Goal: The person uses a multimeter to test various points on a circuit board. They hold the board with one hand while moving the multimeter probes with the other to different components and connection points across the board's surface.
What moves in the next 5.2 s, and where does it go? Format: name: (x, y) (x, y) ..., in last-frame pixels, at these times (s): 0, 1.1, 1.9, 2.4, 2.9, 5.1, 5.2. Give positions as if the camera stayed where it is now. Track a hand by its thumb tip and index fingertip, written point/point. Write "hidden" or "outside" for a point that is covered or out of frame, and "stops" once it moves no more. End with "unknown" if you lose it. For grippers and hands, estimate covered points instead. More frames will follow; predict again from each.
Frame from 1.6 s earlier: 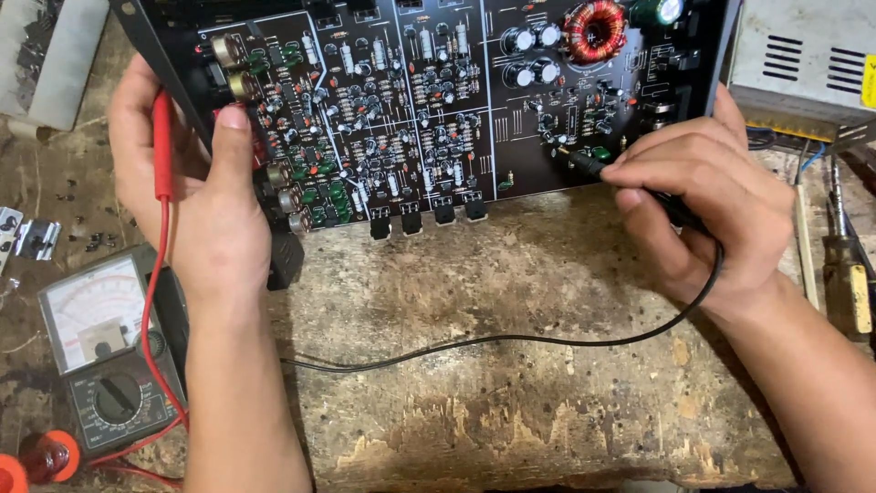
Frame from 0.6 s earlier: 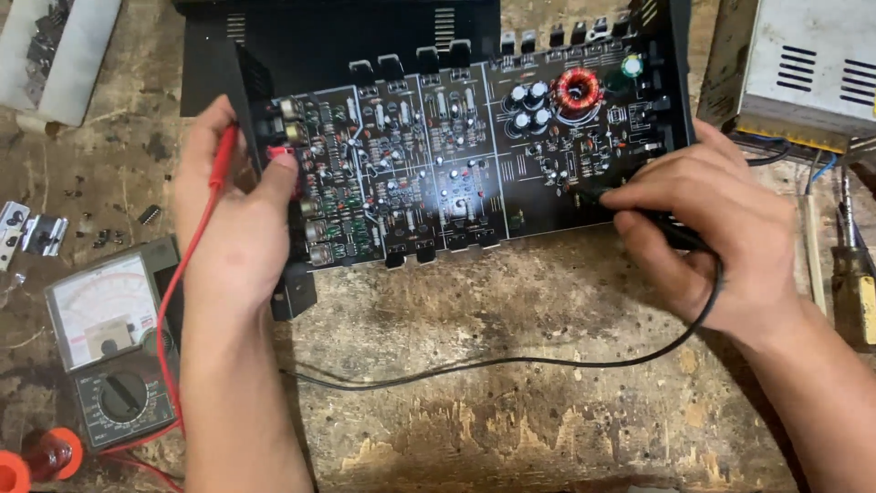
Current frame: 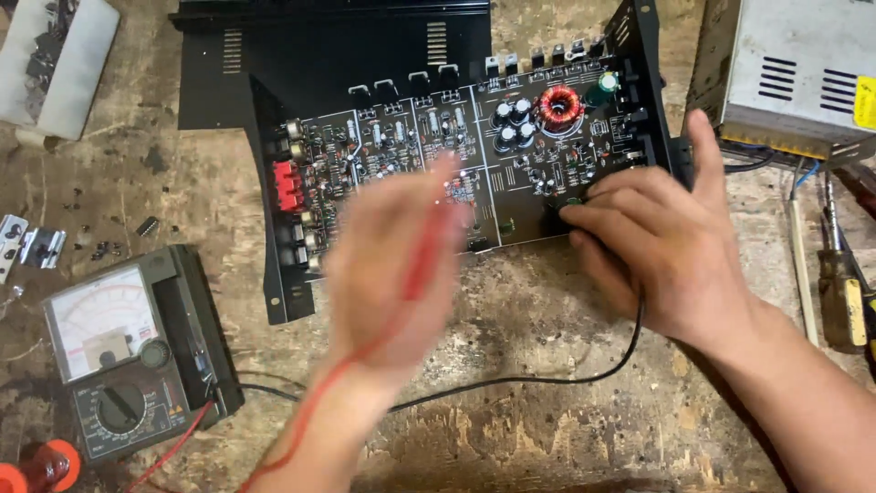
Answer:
red multimeter probe: (428, 246) (503, 254) (509, 260) (505, 257) (501, 256) (534, 252) (531, 258)
black multimeter probe: (602, 240) (574, 227) (579, 214) (564, 222) (565, 237) (575, 201) (573, 206)
multimeter selector dial: (120, 407) (120, 407) (120, 407) (120, 407) (120, 407) (98, 433) (96, 433)
left hand: (459, 212)/(457, 168) (519, 241)/(531, 204) (514, 249)/(530, 209) (513, 249)/(529, 211) (514, 246)/(526, 209) (59, 441)/(75, 458) (56, 438)/(72, 456)
right hand: (572, 233)/(567, 228) (571, 228)/(563, 219) (592, 226)/(581, 206) (578, 232)/(567, 216) (565, 233)/(559, 222) (571, 250)/(550, 222) (573, 255)/(552, 228)

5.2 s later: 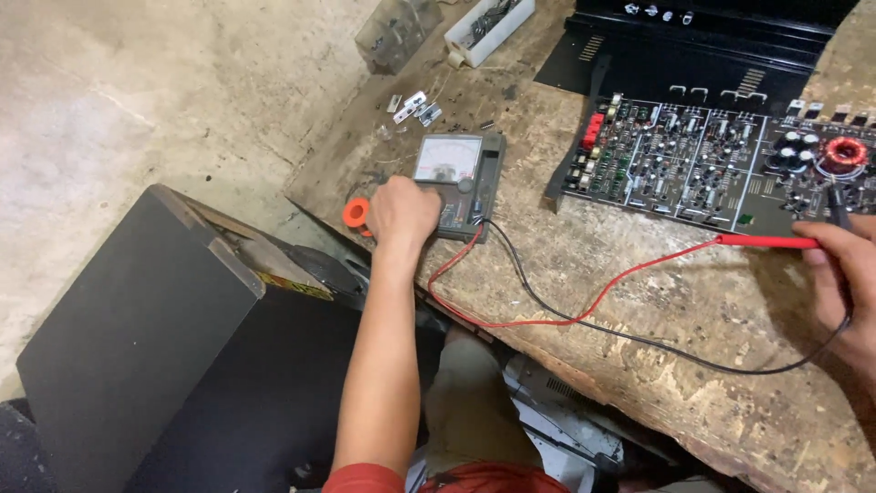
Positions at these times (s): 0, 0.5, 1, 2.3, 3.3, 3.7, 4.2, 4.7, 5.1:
red multimeter probe: (769, 242) (785, 228) (751, 205) (750, 221) (752, 213) (752, 213) (751, 219) (750, 215) (767, 220)
black multimeter probe: (838, 212) outside (841, 242) (815, 240) (817, 243) (813, 242) (803, 242) (863, 246) outside
left hand: (427, 193)/(417, 210) (811, 247)/(840, 200) (771, 211)/(781, 191) (765, 222)/(783, 198) (770, 214)/(783, 200) (768, 213)/(779, 199) (767, 217)/(783, 198) (772, 215)/(785, 200) (794, 224)/(807, 207)
right hand: (815, 250)/(804, 227) (869, 250)/(865, 215) (815, 222)/(825, 217) (801, 237)/(807, 222) (803, 229)/(806, 226) (799, 232)/(805, 225) (792, 234)/(807, 223) (839, 228)/(841, 222) outside

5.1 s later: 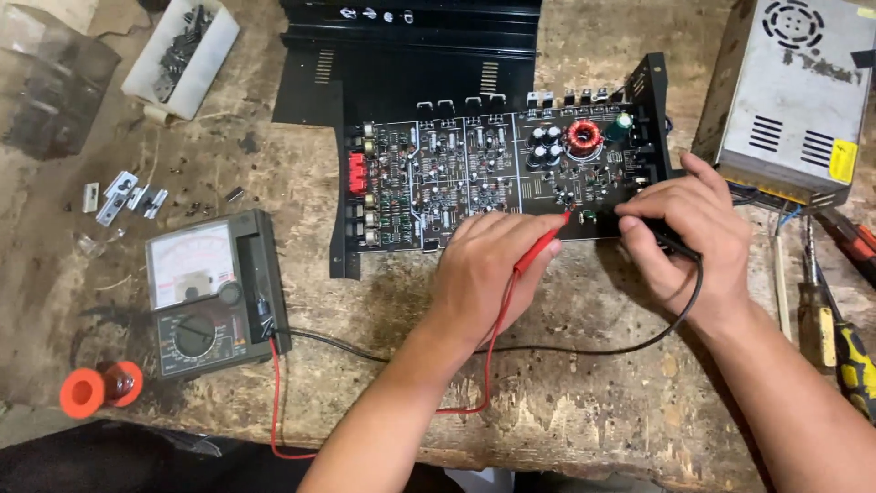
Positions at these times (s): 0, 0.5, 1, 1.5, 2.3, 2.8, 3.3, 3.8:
amplifier circuit board in black chassis: (501, 178) (501, 178) (501, 178) (501, 178) (501, 178) (501, 178) (504, 178) (493, 200)
red multimeter probe: (539, 245) (551, 250) (546, 244) (528, 229) (531, 230) (530, 224) (526, 225) (512, 234)
black multimeter probe: (662, 236) (635, 245) (639, 229) (662, 211) (641, 232) (677, 186) (677, 203) (628, 233)
left hand: (561, 246)/(566, 221) (567, 257)/(575, 226) (564, 246)/(567, 221) (545, 225)/(549, 199) (546, 225)/(550, 199) (544, 221)/(550, 199) (539, 223)/(546, 199) (533, 233)/(534, 218)
right hand: (626, 219)/(624, 217) (608, 238)/(606, 237) (603, 220)/(604, 212) (631, 205)/(639, 178) (604, 228)/(601, 216) (657, 184)/(658, 149) (659, 200)/(658, 165) (598, 241)/(589, 223)

